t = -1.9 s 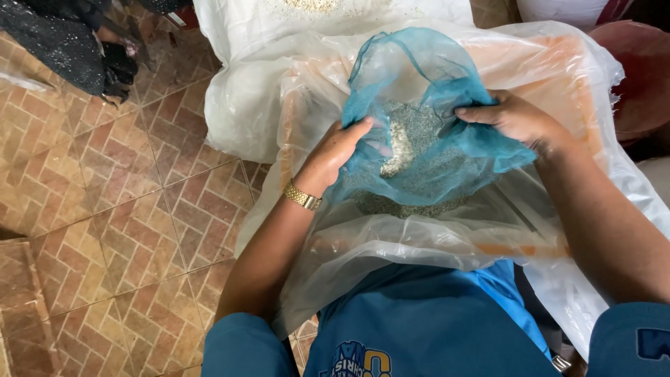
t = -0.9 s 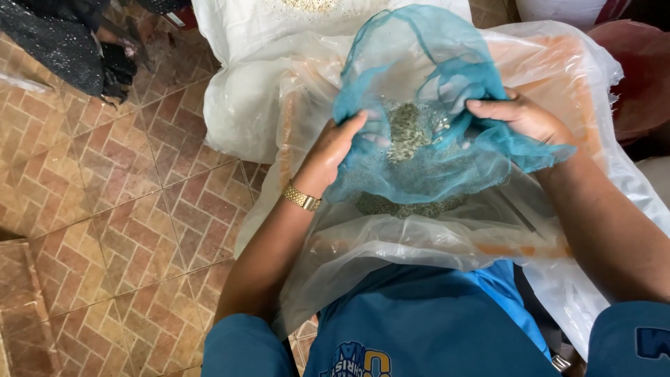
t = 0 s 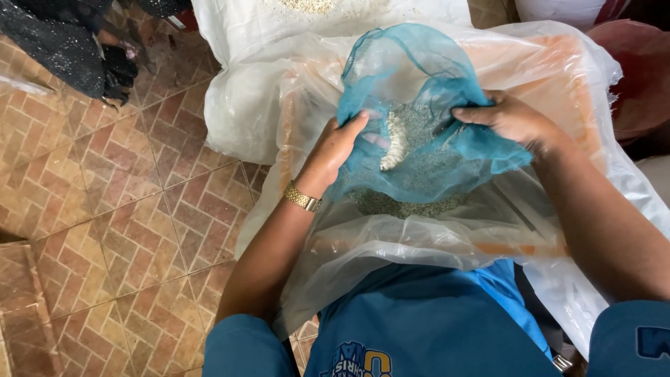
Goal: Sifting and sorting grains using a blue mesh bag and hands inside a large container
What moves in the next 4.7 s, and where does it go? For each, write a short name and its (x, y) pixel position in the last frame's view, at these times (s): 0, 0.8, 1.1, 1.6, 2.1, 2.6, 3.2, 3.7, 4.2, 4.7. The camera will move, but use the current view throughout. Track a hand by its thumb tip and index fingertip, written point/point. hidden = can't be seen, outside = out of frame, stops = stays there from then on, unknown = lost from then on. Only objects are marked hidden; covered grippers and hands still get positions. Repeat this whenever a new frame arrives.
blue mesh bag: (421, 117) (429, 120) (455, 110) (419, 121) (408, 120) (453, 106) (432, 116) (409, 123) (453, 110) (430, 115)
heap of pale grains: (397, 140) (407, 141) (398, 136) (397, 148) (418, 141) (403, 133) (405, 142) (415, 132) (401, 129) (394, 135)
left hand: (369, 109)/(382, 115) (378, 119)/(376, 133) (369, 133)/(360, 147) (391, 116)/(382, 123) (350, 97)/(371, 92) (369, 128)/(358, 147) (373, 121)/(381, 123) (358, 101)/(378, 102) (365, 125)/(348, 143) (367, 112)/(380, 114)
right hand: (457, 115)/(449, 112) (451, 120)/(446, 110) (496, 83)/(472, 81) (454, 116)/(459, 105) (449, 122)/(449, 115) (494, 85)/(474, 84) (471, 94)/(456, 100) (451, 118)/(452, 108) (501, 84)/(477, 85) (463, 106)/(449, 105)

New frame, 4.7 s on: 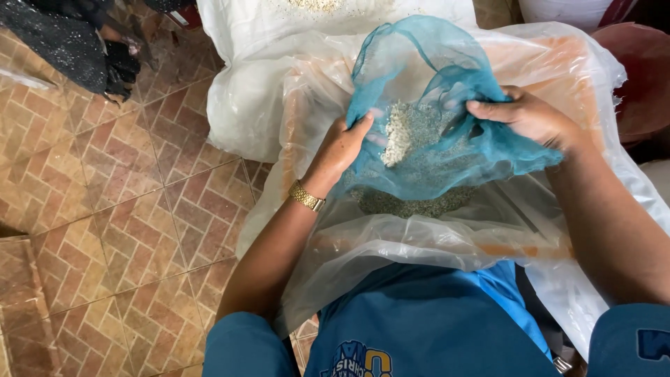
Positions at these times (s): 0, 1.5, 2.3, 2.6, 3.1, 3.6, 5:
blue mesh bag: (434, 115) (455, 111) (421, 122) (409, 117) (440, 115) (437, 125) (441, 122)
heap of pale grains: (398, 135) (402, 133) (418, 147) (423, 140) (409, 136) (391, 148) (394, 158)
left hand: (372, 112)/(384, 114) (373, 127)/(374, 139) (376, 106)/(401, 102) (360, 92)/(387, 83) (373, 120)/(379, 127) (371, 134)/(359, 152) (370, 145)/(363, 138)
right hand: (468, 107)/(453, 105) (491, 90)/(462, 87) (458, 116)/(459, 113) (456, 119)/(458, 113) (473, 101)/(450, 102) (470, 115)/(463, 117) (407, 146)/(409, 142)

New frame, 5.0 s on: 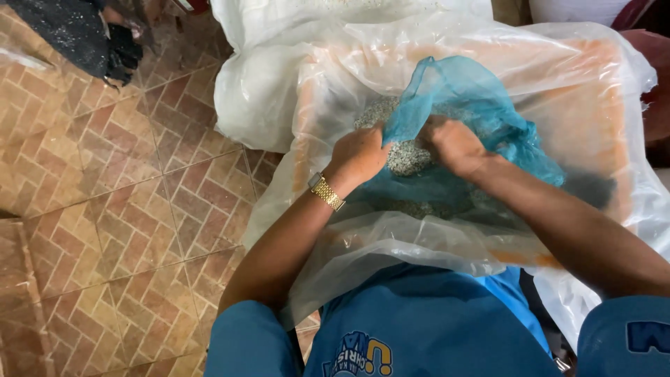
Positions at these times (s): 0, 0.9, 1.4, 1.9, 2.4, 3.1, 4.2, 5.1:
right hand: (419, 144)/(422, 140) (429, 132)/(433, 131) (419, 163)/(421, 145) (429, 131)/(435, 131) (415, 155)/(419, 147) (426, 132)/(434, 130) (432, 131)/(439, 126) (424, 143)/(438, 137)

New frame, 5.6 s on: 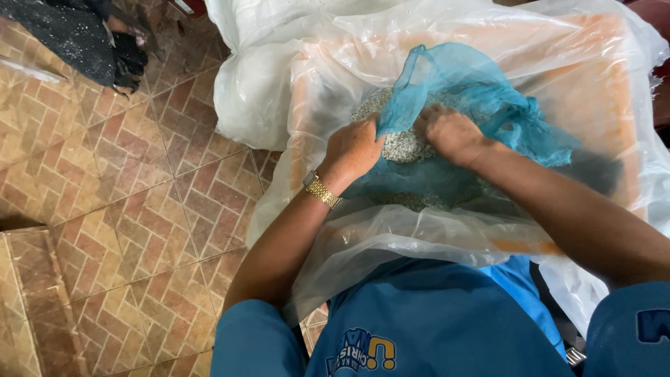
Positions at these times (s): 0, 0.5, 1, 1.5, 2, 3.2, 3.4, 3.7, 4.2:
right hand: (425, 139)/(426, 131) (428, 118)/(436, 114) (429, 114)/(441, 110) (429, 138)/(435, 117) (433, 122)/(438, 121) (431, 113)/(440, 110) (434, 117)/(442, 113) (440, 145)/(449, 129) (431, 123)/(447, 128)

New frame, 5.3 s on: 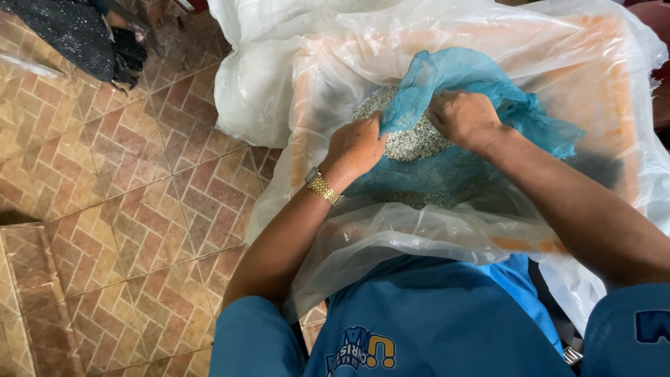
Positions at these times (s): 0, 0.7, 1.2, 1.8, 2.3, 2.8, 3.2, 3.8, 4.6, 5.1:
heap of pale grains: (412, 139) (404, 144) (409, 144) (415, 141) (416, 140) (399, 144) (410, 143) (412, 142) (398, 147) (406, 145)
right hand: (429, 115)/(437, 114) (415, 140)/(422, 131) (427, 127)/(433, 125) (424, 120)/(433, 116) (427, 116)/(433, 114) (409, 156)/(410, 145) (423, 126)/(432, 123) (427, 114)/(438, 116) (402, 162)/(403, 143) (421, 129)/(434, 130)

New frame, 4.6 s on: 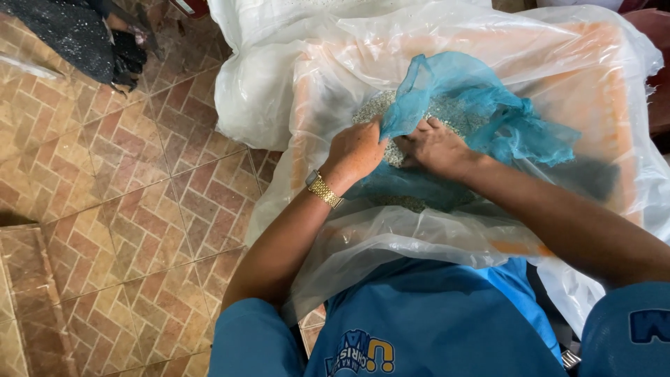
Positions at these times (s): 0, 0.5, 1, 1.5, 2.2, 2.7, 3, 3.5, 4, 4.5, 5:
heap of pale grains: (397, 150) (404, 148) (413, 145) (410, 147) (406, 149) (411, 147) (413, 144) (413, 145) (401, 146) (413, 142) (396, 148)
right hand: (401, 165)/(402, 146) (420, 133)/(432, 133) (423, 119)/(437, 122) (414, 136)/(430, 128) (425, 131)/(431, 133) (425, 117)/(436, 122) (426, 118)/(434, 118) (428, 120)/(438, 122) (427, 147)/(420, 134) (433, 119)/(432, 119) (406, 153)/(407, 146)

